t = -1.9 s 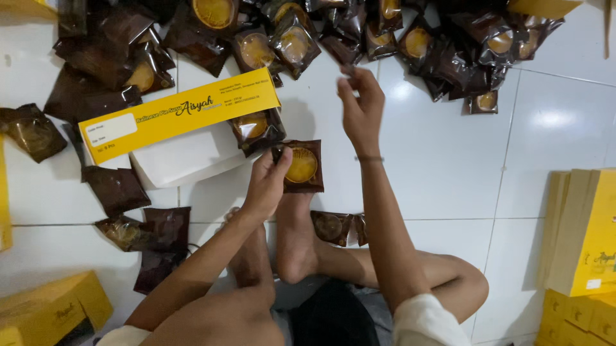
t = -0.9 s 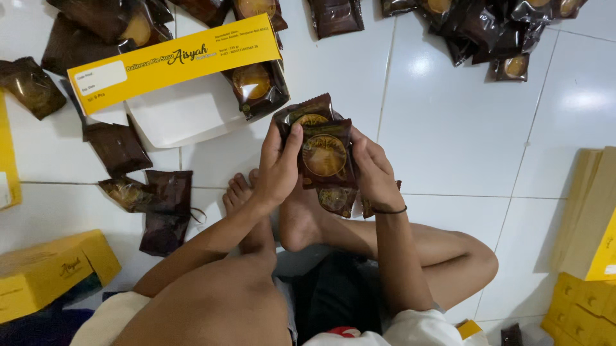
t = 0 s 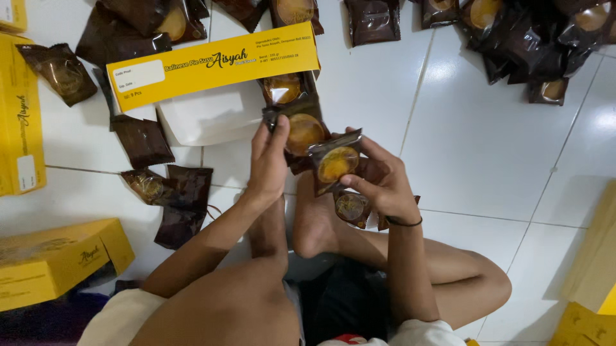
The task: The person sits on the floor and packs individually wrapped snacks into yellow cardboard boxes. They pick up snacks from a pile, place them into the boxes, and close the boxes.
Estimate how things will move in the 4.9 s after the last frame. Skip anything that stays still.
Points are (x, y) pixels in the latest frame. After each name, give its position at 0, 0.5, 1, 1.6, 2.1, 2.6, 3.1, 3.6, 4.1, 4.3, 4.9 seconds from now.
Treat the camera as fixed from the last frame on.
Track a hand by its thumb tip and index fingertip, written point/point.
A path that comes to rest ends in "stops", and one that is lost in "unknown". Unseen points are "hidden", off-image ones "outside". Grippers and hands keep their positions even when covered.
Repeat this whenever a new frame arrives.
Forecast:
pie snack in brown wrapper: (301, 134) (310, 145) (232, 105) hidden hidden hidden hidden hidden hidden hidden hidden
bunch of brown wrapped snacks: (336, 162) (313, 157) (236, 107) (228, 109) (224, 102) stops
bunch of brown wrapped snacks: hidden hidden hidden outside (424, 98) (392, 174) (377, 175) (371, 168) (382, 171) (370, 174) (366, 185)
left hand: (285, 125)/(291, 113) (319, 159)/(291, 117) (236, 97)/(197, 73) (270, 139)/(257, 115) (331, 163)/(337, 148) (381, 146)/(361, 138) (374, 194)/(366, 148) (349, 165)/(332, 146) (371, 168)/(367, 138) (355, 167)/(342, 151) (365, 192)/(363, 167)
right hand: (341, 186)/(347, 136) (317, 165)/(332, 122) (298, 101)/(300, 77) outside (424, 114)/(449, 95) (397, 182)/(411, 163) (387, 182)/(383, 157) (374, 186)/(375, 176) (399, 186)/(403, 171) (376, 191)/(391, 168) (378, 189)/(381, 163)

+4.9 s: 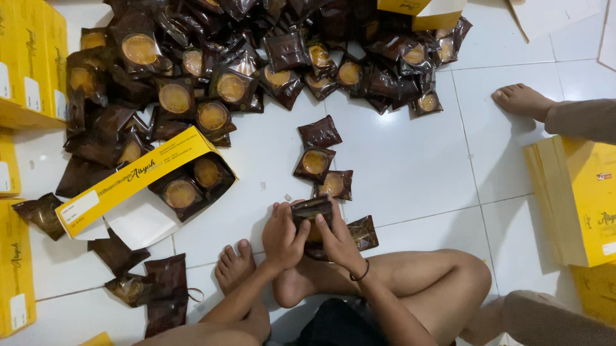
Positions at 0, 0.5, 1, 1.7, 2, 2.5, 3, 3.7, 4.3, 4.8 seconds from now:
yellow cardboard snack box: (146, 190) (146, 190) (146, 190) (146, 190) (146, 190) (175, 184) (177, 189) (214, 201) (228, 190) (318, 0)
bunch of brown wrapped snacks: (313, 219) (313, 220) (315, 220) (291, 226) (203, 222) (189, 197) (194, 201) hidden hidden hidden
left hand: (311, 224)/(305, 205) (309, 225)/(304, 207) (315, 229)/(303, 217) (239, 231)/(243, 208) (119, 270)/(106, 270) (176, 226)/(159, 200) (189, 229)/(163, 213) (206, 252)/(181, 222) (232, 215)/(216, 187) (241, 208)/(227, 190)
right hand: (323, 218)/(321, 198) (326, 216)/(323, 197) (330, 214)/(323, 199) (292, 227)/(298, 196) (191, 218)/(212, 183) (216, 216)/(195, 186) (210, 222)/(206, 179) (272, 213)/(249, 182) (261, 184)/(275, 146) (356, 43)/(358, 45)

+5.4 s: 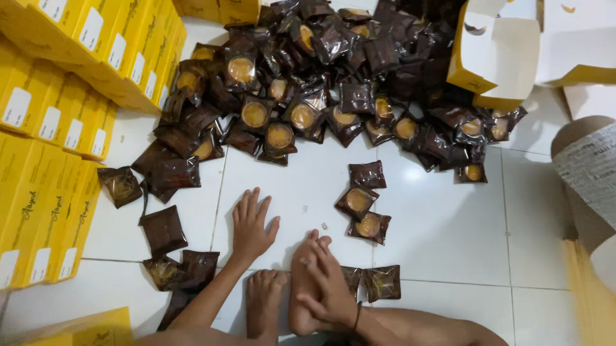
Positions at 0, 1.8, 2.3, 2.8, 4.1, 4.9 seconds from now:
yellow cardboard snack box: (495, 56) (495, 56) (495, 56) (495, 56) (495, 56) (447, 162)
right hand: (301, 294)/(304, 257) (297, 292)/(323, 271) (301, 274)/(332, 266) (290, 322)/(296, 301) (336, 273)/(339, 269) (413, 225)/(414, 219)

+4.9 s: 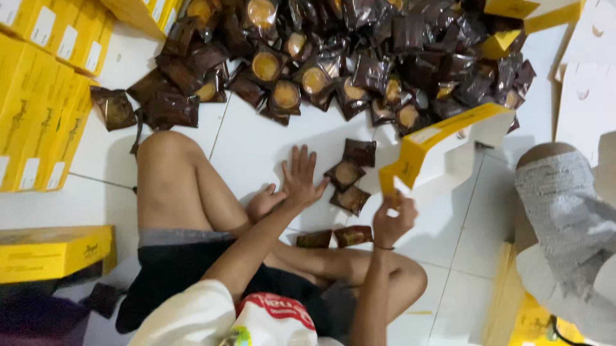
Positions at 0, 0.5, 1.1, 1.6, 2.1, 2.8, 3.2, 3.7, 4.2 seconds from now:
yellow cardboard snack box: (443, 152) (389, 205) (390, 207) (395, 210) (365, 209) (412, 254) (423, 304) (340, 316) (334, 314)
pie snack in brown wrapper: hidden hidden (123, 153) (104, 158) hidden hidden hidden hidden hidden
left hand: (331, 185)/(316, 159) (154, 176)/(154, 157) (141, 148)/(96, 140) (210, 150)/(151, 116) (205, 190)/(195, 192) (266, 217)/(274, 208) (328, 322)/(354, 248) (326, 260)/(338, 253) (330, 269)/(347, 249)
right hand: (395, 202)/(398, 197) (339, 226)/(344, 222) (336, 226)/(343, 223) (337, 229)/(340, 228) (314, 232)/(315, 228) (363, 276)/(373, 279) (348, 305)/(355, 298) (326, 309)/(363, 298) (331, 309)/(341, 293)

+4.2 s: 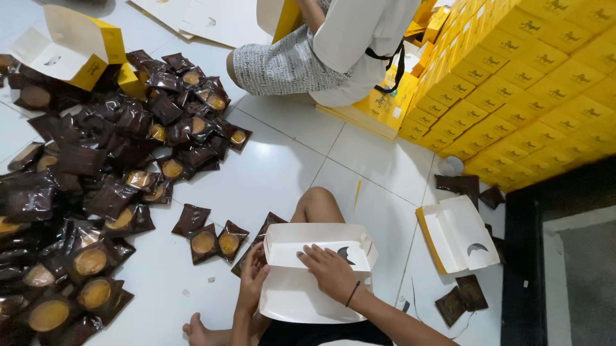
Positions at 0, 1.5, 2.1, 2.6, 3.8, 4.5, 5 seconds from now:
right hand: (314, 273)/(301, 260) (298, 285)/(288, 262) (297, 280)/(287, 261) stops

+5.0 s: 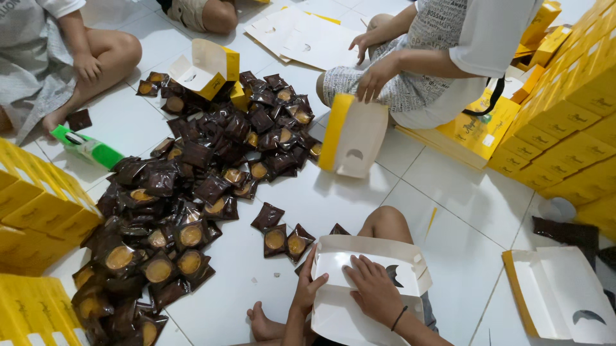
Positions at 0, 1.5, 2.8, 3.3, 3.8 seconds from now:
yellow cardboard snack box: (369, 288) (368, 289) (283, 275) (276, 268) (276, 272)
left hand: (328, 279)/(317, 250) (328, 280)/(317, 251) (283, 304)/(251, 290) (340, 314)/(321, 282) (325, 298)/(326, 288)
right hand: (355, 297)/(347, 274) (354, 298)/(346, 275) (333, 276)/(333, 258) stops

